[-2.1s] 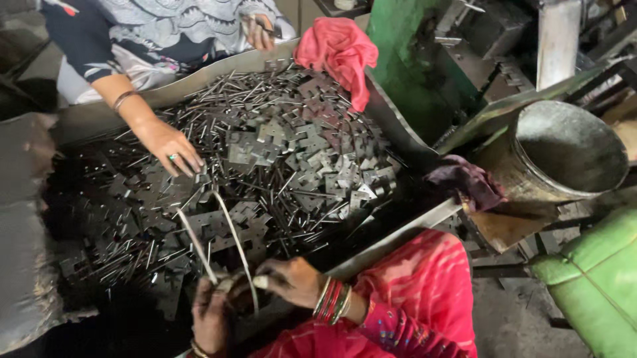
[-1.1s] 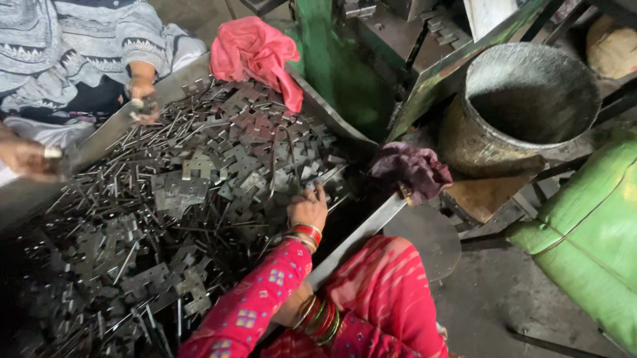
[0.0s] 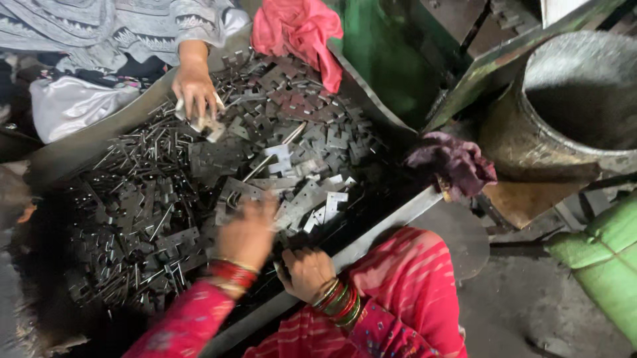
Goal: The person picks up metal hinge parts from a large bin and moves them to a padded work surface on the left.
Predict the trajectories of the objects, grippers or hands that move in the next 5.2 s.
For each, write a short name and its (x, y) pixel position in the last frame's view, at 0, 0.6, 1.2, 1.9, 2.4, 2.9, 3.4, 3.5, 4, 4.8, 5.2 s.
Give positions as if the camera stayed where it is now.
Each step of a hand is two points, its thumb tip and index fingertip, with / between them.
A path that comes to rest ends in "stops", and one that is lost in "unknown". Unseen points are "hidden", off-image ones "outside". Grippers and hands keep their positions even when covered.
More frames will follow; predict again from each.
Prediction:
bent metal strip loop: (284, 204) (304, 217) (252, 205) (259, 188) (359, 228) stops
steel hinge leaf: hidden hidden hidden hidden hidden hidden hidden hidden (146, 327) (166, 329) (156, 330)
steel hinge leaf: hidden hidden hidden hidden hidden hidden hidden hidden (232, 286) (241, 275) (210, 296)
left hand: (260, 224)/(267, 191) (258, 235)/(279, 206) (191, 260)/(213, 222) (239, 234)/(220, 212) (198, 251)/(189, 231) (180, 340)/(154, 326) (191, 316)/(182, 308) (184, 318)/(176, 311) (154, 329)/(152, 325) (169, 322)/(176, 315) (167, 330)/(171, 322)
right hand: (280, 271)/(288, 259) (279, 271)/(288, 265) (276, 269)/(285, 265) (276, 270)/(287, 266) (272, 286)/(282, 281) (235, 307)/(246, 289) (233, 308)/(230, 275) (233, 312)/(232, 274) (251, 276)/(249, 253) (244, 278)/(246, 254) (226, 303)/(223, 281)

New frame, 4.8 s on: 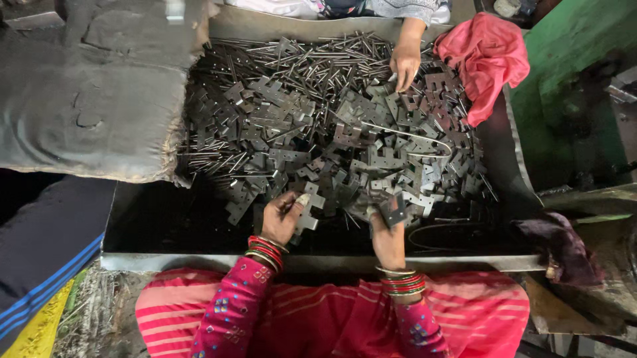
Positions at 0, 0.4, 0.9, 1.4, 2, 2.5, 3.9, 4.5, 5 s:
steel hinge leaf: (309, 206) (319, 202) (301, 187) (313, 194) (108, 93) (96, 96) stops
steel hinge leaf: (386, 208) (349, 205) (398, 222) (340, 201) (120, 92) (108, 99) stops
steel hinge: hidden hidden hidden hidden hidden (403, 202) (337, 204) (94, 62) (113, 90)
left hand: (301, 203)/(304, 201) (311, 207)/(311, 204) (299, 201)/(295, 188) (311, 206)/(309, 192) (139, 102)/(116, 75) (307, 208)/(291, 197) (337, 233)/(332, 212) (109, 106)/(93, 83) (195, 125)/(187, 110)
right hand: (376, 211)/(385, 195) (345, 219)/(356, 202) (400, 208)/(394, 204) (349, 221)/(348, 204) (358, 220)/(369, 193) (407, 206)/(407, 194) (352, 212)/(346, 196) (353, 220)/(360, 199) (351, 215)/(358, 197)

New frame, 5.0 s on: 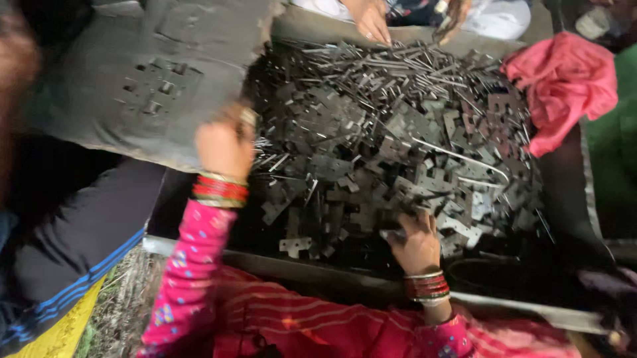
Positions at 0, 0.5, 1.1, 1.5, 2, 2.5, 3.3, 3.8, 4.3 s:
steel hinge leaf: hidden hidden hidden (346, 183) (368, 195) (394, 226) (393, 230) (381, 205) (352, 178)
steel hinge leaf: hidden hidden hidden (410, 241) (422, 241) (404, 236) (399, 228) (386, 209) (358, 181)
left hand: (245, 124)/(240, 109) (341, 215)/(340, 201) (340, 209)/(343, 205) (337, 198)/(337, 188) (361, 204)/(362, 191) (388, 232)/(384, 226) (392, 246)/(388, 219) (361, 221)/(365, 211) (329, 192)/(333, 174)
right hand: (388, 234)/(397, 216) (425, 236)/(422, 229) (365, 239)/(378, 235) (395, 241)/(397, 233) (427, 231)/(409, 219) (415, 222)/(394, 214) (407, 224)/(401, 210) (383, 237)/(398, 214) (414, 225)/(419, 218)

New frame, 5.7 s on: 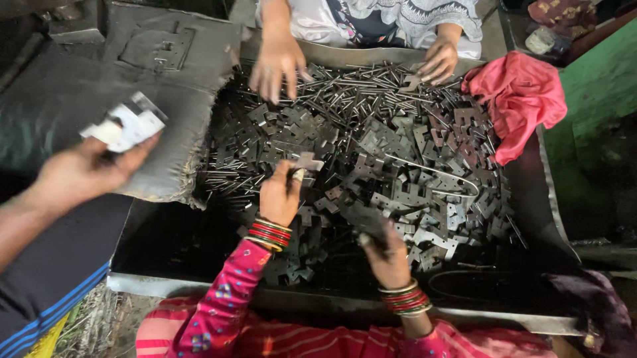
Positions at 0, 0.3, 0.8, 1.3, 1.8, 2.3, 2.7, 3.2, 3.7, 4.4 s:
steel hinge leaf: (306, 167) (295, 178) (327, 199) (325, 206) (333, 209) (308, 194) (308, 193) (310, 201) (329, 206) (147, 115)
steel hinge leaf: hidden hidden hidden hidden hidden hidden hidden (406, 231) (351, 210) (153, 113)
left hand: (298, 180)/(297, 171) (291, 183)/(290, 182) (321, 207)/(319, 198) (336, 230)/(338, 214) (333, 219)/(332, 203) (315, 198)/(307, 190) (313, 198)/(304, 189) (310, 199)/(310, 191) (335, 224)/(334, 207) (151, 131)/(137, 101)
right hand: (363, 235)/(372, 215) (344, 234)/(335, 212) (371, 222)/(377, 212) (431, 233)/(436, 223) (371, 235)/(374, 225) (340, 240)/(338, 228) (334, 250)/(338, 234) (422, 210)/(415, 208) (364, 217)/(360, 207) (353, 213)/(361, 200)

